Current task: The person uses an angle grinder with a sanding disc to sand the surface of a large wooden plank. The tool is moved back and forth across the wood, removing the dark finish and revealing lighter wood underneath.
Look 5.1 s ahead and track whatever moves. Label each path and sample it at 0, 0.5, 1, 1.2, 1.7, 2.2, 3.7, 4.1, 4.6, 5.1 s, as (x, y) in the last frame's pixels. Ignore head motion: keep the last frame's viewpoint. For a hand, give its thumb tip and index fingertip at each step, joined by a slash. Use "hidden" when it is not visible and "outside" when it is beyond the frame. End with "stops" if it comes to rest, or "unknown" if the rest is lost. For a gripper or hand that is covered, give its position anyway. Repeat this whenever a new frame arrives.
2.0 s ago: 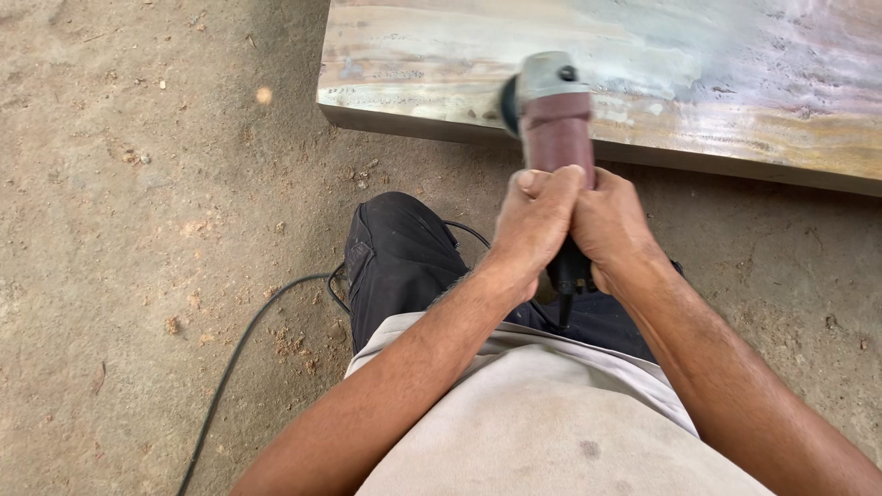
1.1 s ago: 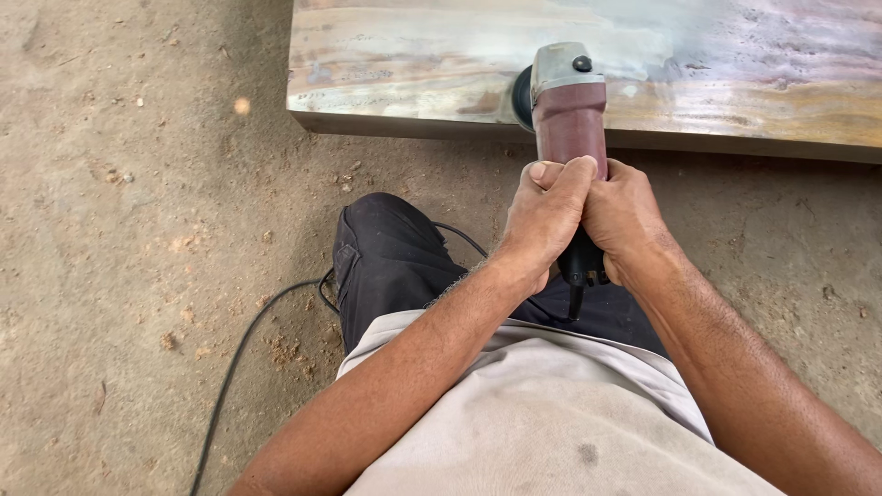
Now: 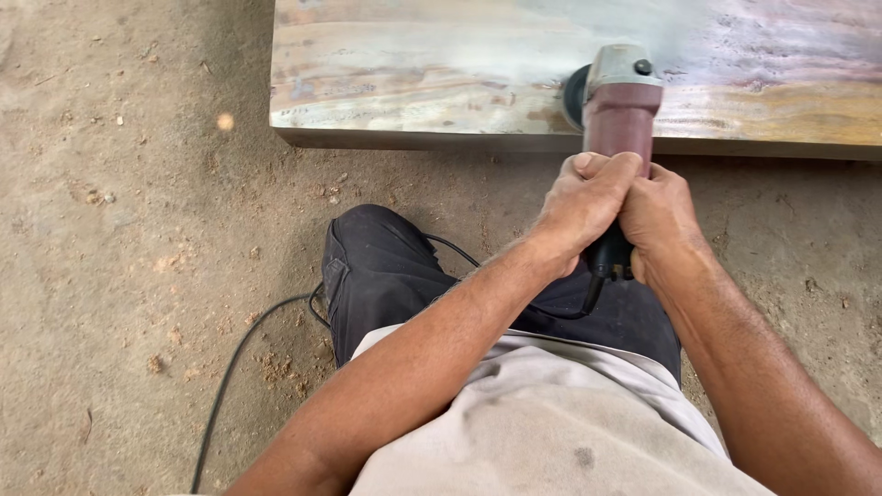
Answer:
maroon corded angle grinder: (619, 138) (477, 153) (733, 165) (751, 169) (649, 163) (571, 133) (722, 184) (681, 175) (771, 187) (707, 194)
left hand: (631, 164)/(607, 172) (490, 181)/(484, 187) (747, 193)/(699, 192) (769, 196)/(708, 191) (667, 192)/(627, 189) (585, 159)/(559, 169) (712, 193)/(708, 256) (704, 206)/(678, 211) (799, 222)/(773, 235) (734, 228)/(719, 243)
right hand: (599, 163)/(596, 172) (460, 187)/(470, 189) (710, 195)/(704, 192) (719, 193)/(718, 198) (622, 188)/(624, 194) (542, 170)/(558, 171) (691, 198)/(690, 211) (656, 208)/(657, 208) (749, 219)/(744, 217) (684, 228)/(682, 222)

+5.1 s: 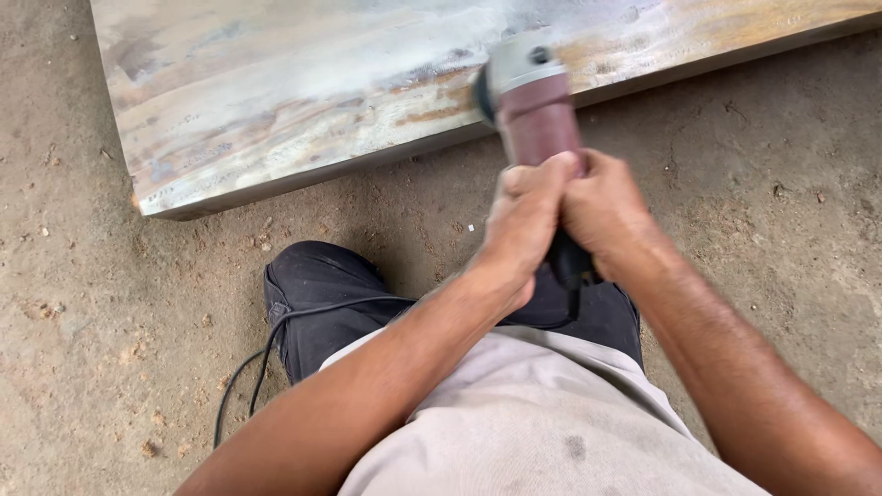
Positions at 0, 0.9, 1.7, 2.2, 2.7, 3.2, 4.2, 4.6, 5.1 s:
maroon corded angle grinder: (544, 134) (621, 110) (644, 92) (602, 102) (439, 139) (673, 107) (522, 138) (419, 164) (699, 111)
left hand: (569, 160)/(573, 177) (649, 139)/(612, 147) (669, 118)/(635, 131) (630, 128)/(599, 138) (466, 160)/(476, 172) (703, 132)/(666, 146) (549, 164)/(536, 179) (441, 188)/(456, 199) (731, 144)/(672, 150)
right hand: (532, 171)/(538, 166) (595, 148)/(603, 151) (624, 126)/(624, 134) (588, 137)/(592, 142) (440, 178)/(446, 176) (655, 138)/(649, 145) (503, 178)/(520, 177) (423, 205)/(431, 199) (673, 148)/(676, 153)

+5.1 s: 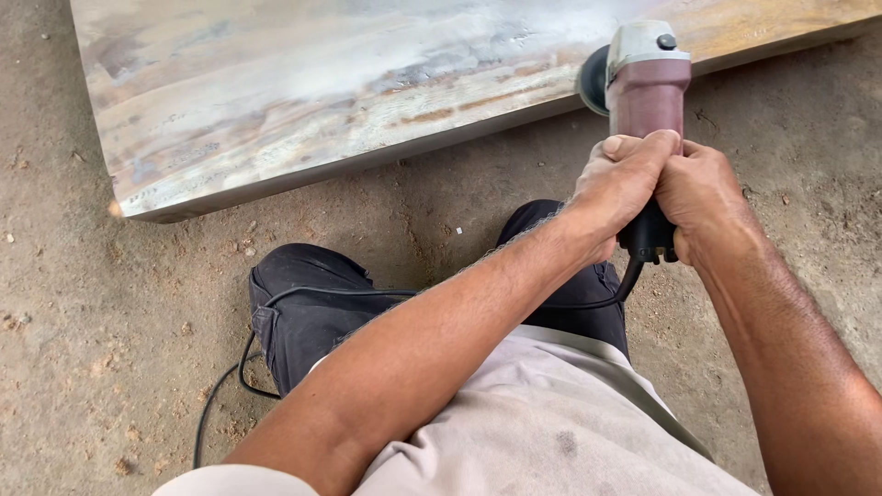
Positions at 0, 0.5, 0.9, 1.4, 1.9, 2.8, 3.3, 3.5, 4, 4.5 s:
maroon corded angle grinder: (646, 116) (536, 140) (428, 165) (629, 123) (566, 131) (405, 152) (583, 109) (564, 115) (516, 123) (468, 129)
left hand: (673, 143)/(627, 152) (556, 167)/(559, 182) (448, 187)/(453, 200) (658, 149)/(635, 162) (593, 154)/(569, 164) (434, 174)/(437, 180) (610, 136)/(583, 145) (592, 140)/(558, 148) (545, 150)/(520, 154) (496, 146)/(479, 155)
right hand: (625, 149)/(630, 155) (532, 181)/(533, 176) (434, 202)/(434, 200) (614, 153)/(614, 159) (560, 166)/(563, 167) (407, 189)/(422, 188) (576, 144)/(581, 149) (548, 148)/(557, 148) (502, 160)/(523, 160) (450, 169)/(476, 161)

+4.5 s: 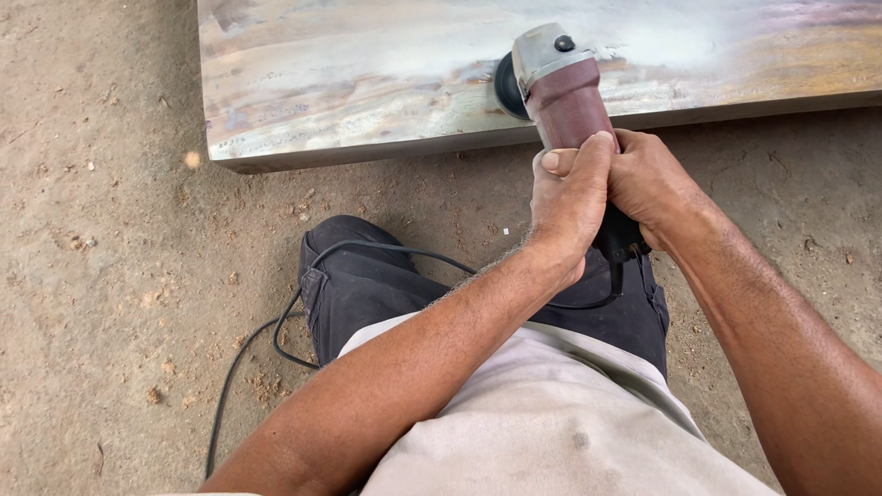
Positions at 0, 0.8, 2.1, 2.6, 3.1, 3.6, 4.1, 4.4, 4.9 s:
maroon corded angle grinder: (573, 120) (723, 70) (724, 93) (599, 101) (546, 111) (748, 93) (543, 117) (501, 132) (688, 103)
left hand: (606, 140)/(574, 149) (753, 101)/(718, 115) (752, 124)/(699, 134) (623, 130)/(596, 140) (570, 144)/(579, 168) (783, 123)/(722, 133) (570, 144)/(566, 163) (529, 156)/(539, 171) (717, 132)/(673, 142)
right hand: (552, 158)/(571, 155) (707, 105)/(702, 114) (706, 128)/(699, 137) (590, 140)/(592, 143) (548, 160)/(542, 161) (729, 127)/(725, 135) (541, 165)/(542, 163) (504, 175)/(503, 173) (663, 139)/(665, 144)

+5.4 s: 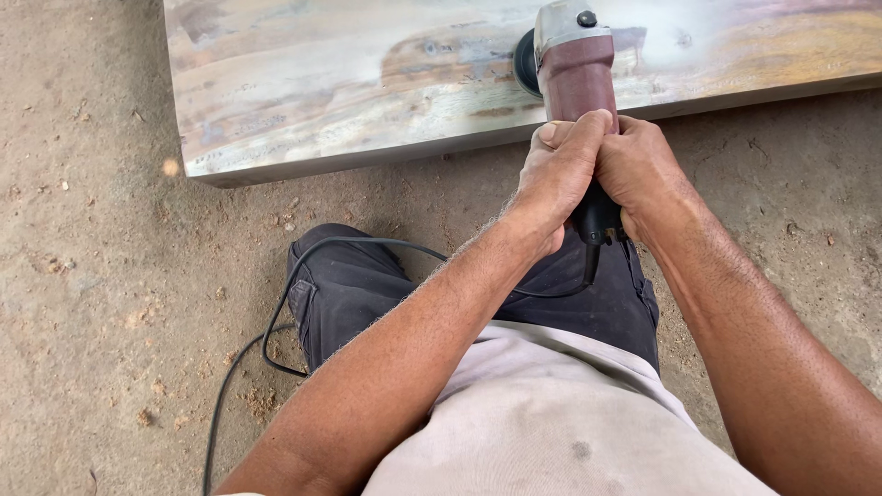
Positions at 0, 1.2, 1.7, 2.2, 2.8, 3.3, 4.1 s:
maroon corded angle grinder: (579, 96) (663, 96) (511, 105) (673, 75) (418, 109) (783, 63) (666, 79)
left hand: (606, 121)/(581, 132) (692, 125)/(664, 135) (538, 125)/(552, 148) (699, 106)/(668, 118) (437, 140)/(441, 149) (820, 87)/(755, 102) (698, 116)/(651, 116)
right hand: (562, 129)/(573, 136) (652, 131)/(647, 133) (512, 148)/(514, 149) (658, 114)/(662, 116) (432, 159)/(447, 151) (747, 92)/(746, 108) (644, 116)/(655, 123)

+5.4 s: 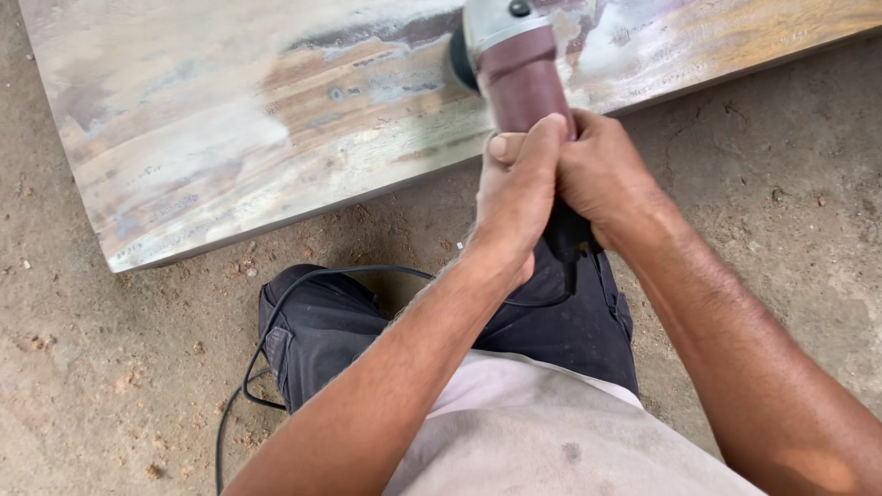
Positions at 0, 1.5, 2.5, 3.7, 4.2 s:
maroon corded angle grinder: (529, 99) (588, 97) (544, 115) (529, 122) (383, 133)
left hand: (559, 132)/(537, 135) (618, 127)/(588, 132) (569, 151)/(550, 155) (554, 144)/(537, 154) (405, 152)/(426, 158)
right hand: (514, 141)/(537, 135) (561, 135)/(580, 136) (526, 161)/(543, 154) (500, 158)/(518, 155) (373, 174)/(395, 164)

